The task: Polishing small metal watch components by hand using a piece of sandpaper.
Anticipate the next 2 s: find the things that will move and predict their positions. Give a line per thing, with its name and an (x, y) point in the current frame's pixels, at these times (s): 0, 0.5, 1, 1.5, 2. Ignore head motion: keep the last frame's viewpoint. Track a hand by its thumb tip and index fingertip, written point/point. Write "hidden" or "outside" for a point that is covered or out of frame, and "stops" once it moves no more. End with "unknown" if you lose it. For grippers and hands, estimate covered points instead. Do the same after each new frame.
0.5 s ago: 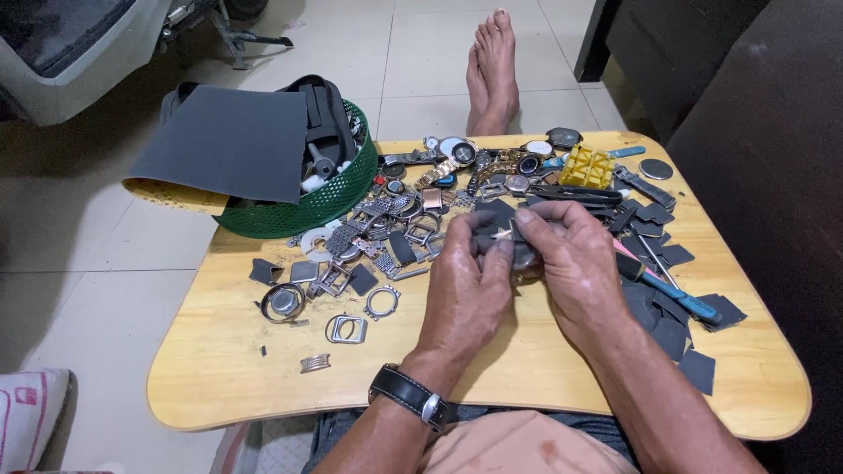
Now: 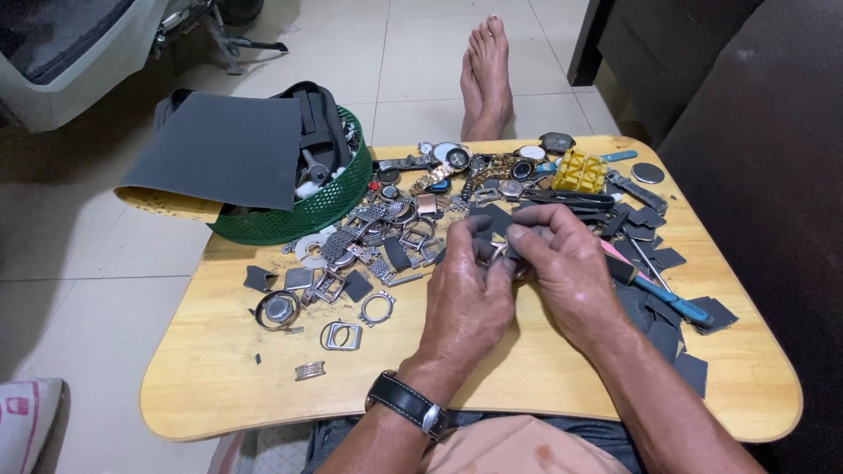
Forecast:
small round metal watch case: (501, 250) (499, 244) (519, 239) (500, 244) hidden
small piece of dark sandpaper: (511, 245) (516, 241) (535, 229) (513, 235) hidden
left hand: (500, 263)/(485, 218) (505, 250)/(480, 214) (526, 253)/(512, 255) (507, 262)/(500, 257) (507, 267)/(506, 263)
right hand: (507, 228)/(513, 213) (517, 224)/(523, 213) (540, 212)/(545, 207) (514, 221)/(520, 216) (496, 236)/(517, 212)

